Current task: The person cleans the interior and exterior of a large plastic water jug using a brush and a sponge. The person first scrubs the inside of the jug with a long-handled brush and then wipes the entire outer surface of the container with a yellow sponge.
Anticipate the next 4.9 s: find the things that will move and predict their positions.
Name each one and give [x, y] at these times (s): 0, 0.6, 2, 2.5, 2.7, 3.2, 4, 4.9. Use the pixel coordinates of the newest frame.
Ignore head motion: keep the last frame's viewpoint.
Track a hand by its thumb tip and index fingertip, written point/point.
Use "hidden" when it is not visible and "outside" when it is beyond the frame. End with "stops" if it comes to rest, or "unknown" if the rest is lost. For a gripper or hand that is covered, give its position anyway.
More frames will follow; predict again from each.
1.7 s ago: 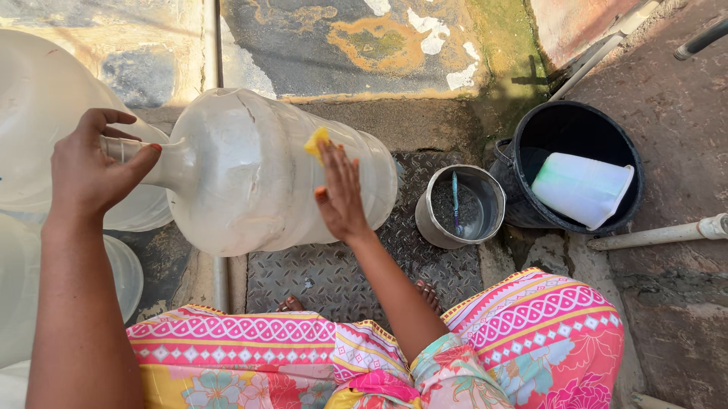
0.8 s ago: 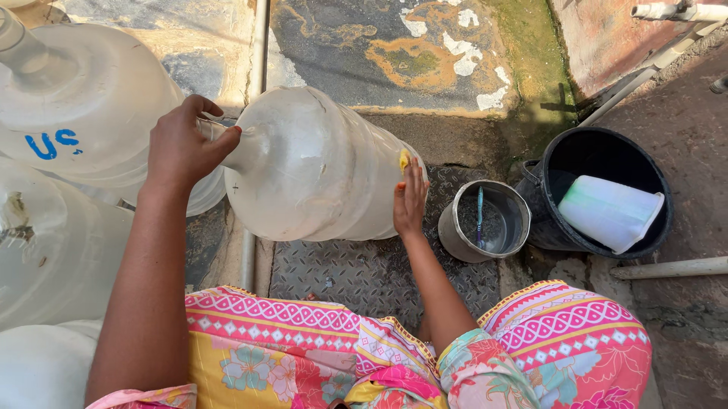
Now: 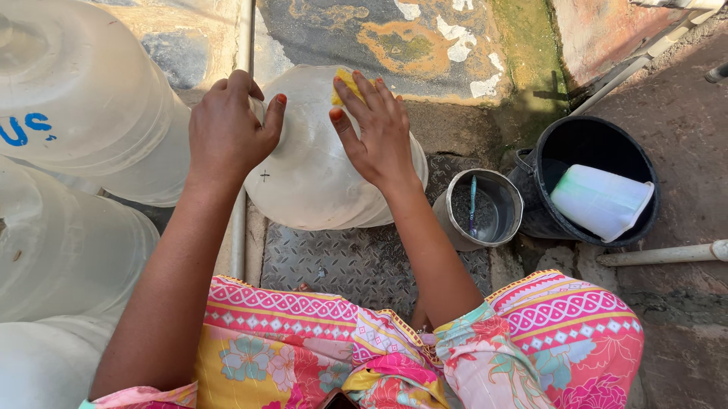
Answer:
large translucent plastic water jug: [328, 153] [314, 141] [323, 152] [318, 141] [319, 139] [317, 146] [316, 153] [317, 145]
yellow sponge: [347, 86] [337, 146] [432, 165] [414, 151] [346, 145] [385, 155] [434, 168] [365, 154]
left hand: [278, 103]/[251, 99] [243, 97]/[220, 96] [222, 112]/[205, 112] [215, 100]/[194, 100] [217, 99]/[195, 98] [210, 106]/[190, 105] [212, 109]/[177, 103] [226, 105]/[202, 97]
right hand: [322, 125]/[334, 83] [317, 213]/[330, 158] [439, 172]/[430, 163] [411, 159]/[412, 143] [351, 194]/[348, 155] [450, 185]/[408, 179] [424, 173]/[428, 159] [347, 222]/[362, 166]

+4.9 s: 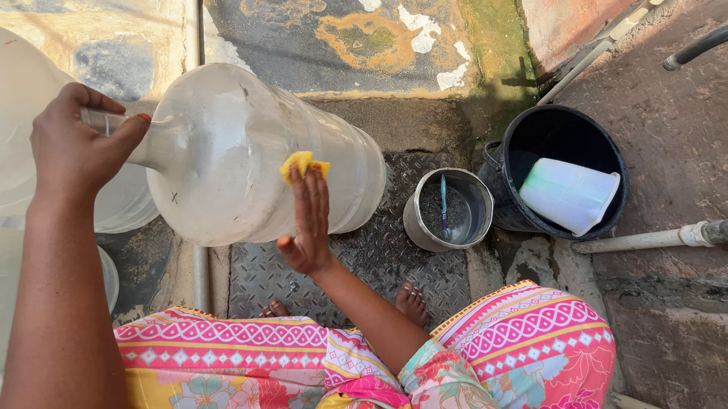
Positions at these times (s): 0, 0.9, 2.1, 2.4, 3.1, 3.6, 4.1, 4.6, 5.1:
large translucent plastic water jug: [256, 159] [239, 173] [249, 161] [252, 162] [260, 157] [247, 166] [242, 173] [245, 176] [249, 172]
yellow sponge: [303, 167] [250, 119] [310, 172] [371, 178] [352, 155] [322, 146] [238, 148] [229, 151] [366, 172]
left hand: [141, 125]/[112, 118] [169, 132]/[136, 123] [140, 125]/[114, 118] [136, 124]/[109, 124] [148, 132]/[121, 128] [159, 131]/[120, 122] [169, 130]/[133, 124] [164, 135]/[134, 126] [142, 137]/[119, 132]
right hand: [287, 243]/[302, 179] [230, 178]/[249, 115] [286, 237]/[312, 181] [370, 186]/[371, 167] [344, 191]/[352, 152] [326, 189]/[319, 139] [204, 212]/[217, 151] [197, 233]/[213, 160] [368, 180]/[365, 163]

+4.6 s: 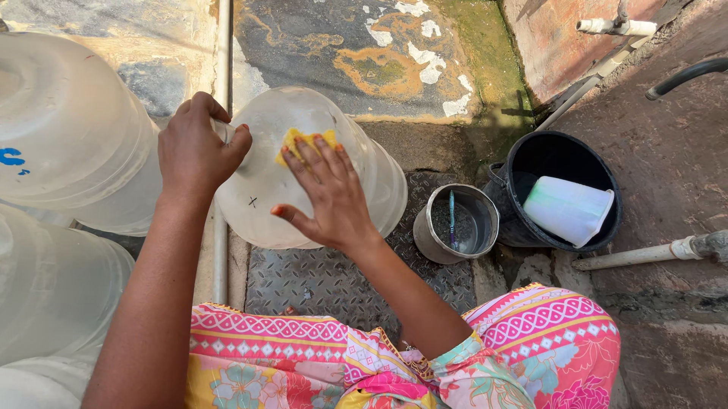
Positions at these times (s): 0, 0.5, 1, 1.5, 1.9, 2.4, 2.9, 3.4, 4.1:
large translucent plastic water jug: [305, 170] [300, 170] [293, 167] [286, 173] [287, 172] [291, 171] [279, 172] [286, 164] [294, 165]
yellow sponge: [304, 144] [399, 176] [410, 168] [411, 173] [353, 152] [409, 190] [401, 207] [340, 178] [375, 163]
left hand: [242, 131]/[218, 122] [216, 134]/[197, 129] [181, 139]/[170, 137] [166, 144]/[152, 141] [166, 136]/[147, 133] [171, 135]/[150, 129] [155, 132]/[133, 127] [173, 114]/[148, 118] [203, 134]/[174, 116]
right hand: [274, 213]/[287, 152] [403, 182]/[396, 169] [408, 171]/[410, 160] [430, 173]/[410, 166] [354, 199]/[357, 158] [436, 184]/[409, 178] [416, 197]/[402, 194] [328, 220]/[346, 177] [368, 192]/[377, 159]

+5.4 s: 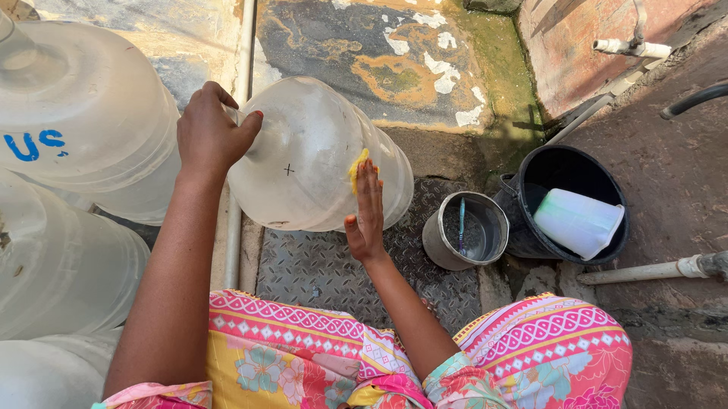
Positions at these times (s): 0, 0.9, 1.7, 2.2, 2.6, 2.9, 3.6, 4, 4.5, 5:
yellow sponge: [359, 168] [277, 185] [351, 163] [411, 164] [412, 171] [402, 218] [409, 175] [399, 175] [419, 190] [383, 169]
left hand: [258, 119]/[228, 110] [267, 121]/[246, 114] [253, 117]/[237, 115] [232, 121]/[216, 124] [220, 129]/[207, 128] [205, 130]/[197, 129] [198, 121]/[185, 122] [203, 118]/[189, 118] [198, 119]/[186, 118] [223, 116]/[204, 112]
right hand: [343, 221]/[358, 168] [249, 255]/[261, 189] [344, 226]/[354, 170] [402, 182]/[409, 157] [397, 187]/[410, 168] [436, 201]/[401, 191] [389, 188]/[407, 169] [381, 194]/[397, 175] [399, 193]/[422, 181] [361, 205]/[378, 164]

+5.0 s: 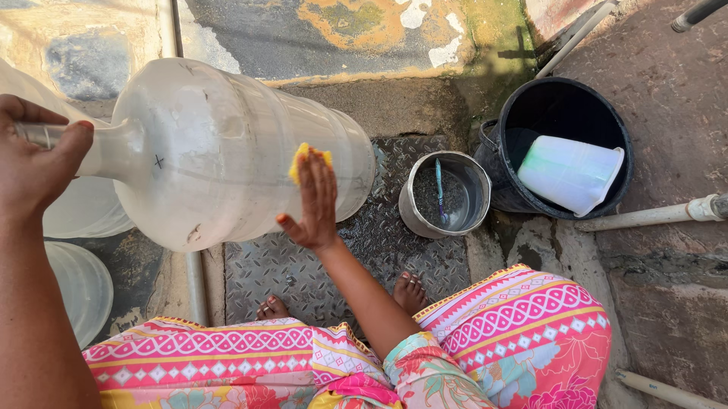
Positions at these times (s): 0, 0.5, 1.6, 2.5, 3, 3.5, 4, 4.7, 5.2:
large translucent plastic water jug: [232, 156] [236, 155] [228, 150] [232, 158] [234, 161] [230, 157] [226, 160] [197, 176] [174, 188]
yellow sponge: [308, 162] [254, 166] [367, 168] [317, 131] [376, 167] [331, 162] [235, 192] [194, 221] [231, 102]
left hand: [85, 129]/[58, 128] [123, 126]/[67, 121] [94, 140]/[60, 132] [93, 134]/[69, 137] [93, 141]/[69, 144] [90, 138]/[65, 141] [101, 131]/[77, 136] [120, 140]/[71, 124] [140, 141]/[92, 130]
right hand: [283, 214]/[304, 156] [240, 259]/[254, 175] [352, 186]/[371, 166] [309, 172]/[308, 128] [381, 171]/[382, 153] [303, 200]/[331, 159] [224, 285]/[219, 203] [165, 317]/[178, 226] [206, 151]/[235, 85]

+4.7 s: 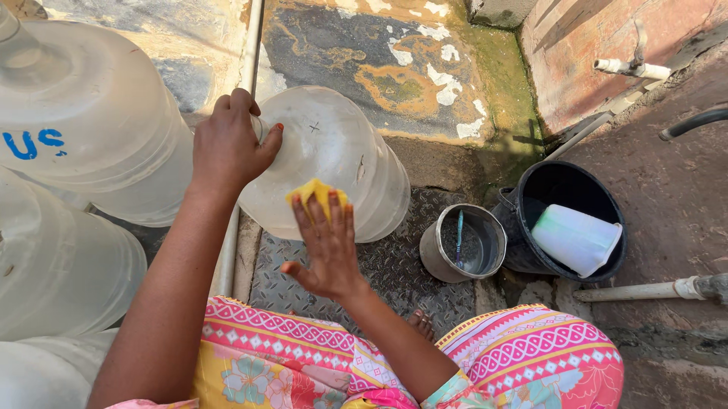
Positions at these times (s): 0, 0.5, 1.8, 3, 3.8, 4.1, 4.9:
large translucent plastic water jug: [321, 166] [305, 171] [318, 152] [306, 154] [304, 168] [294, 169] [305, 166]
yellow sponge: [316, 198] [365, 116] [389, 176] [345, 180] [408, 204] [364, 165] [408, 210]
left hand: [278, 129]/[251, 111] [293, 132]/[266, 117] [248, 123]/[222, 113] [217, 130]/[201, 122] [217, 128]/[191, 121] [200, 131]/[184, 126] [217, 130]/[193, 117]
right hand: [283, 268]/[299, 200] [345, 147]/[362, 106] [373, 211]/[388, 180] [325, 247]/[338, 190] [439, 205]/[407, 191] [370, 216]/[359, 171] [424, 209]/[404, 204]

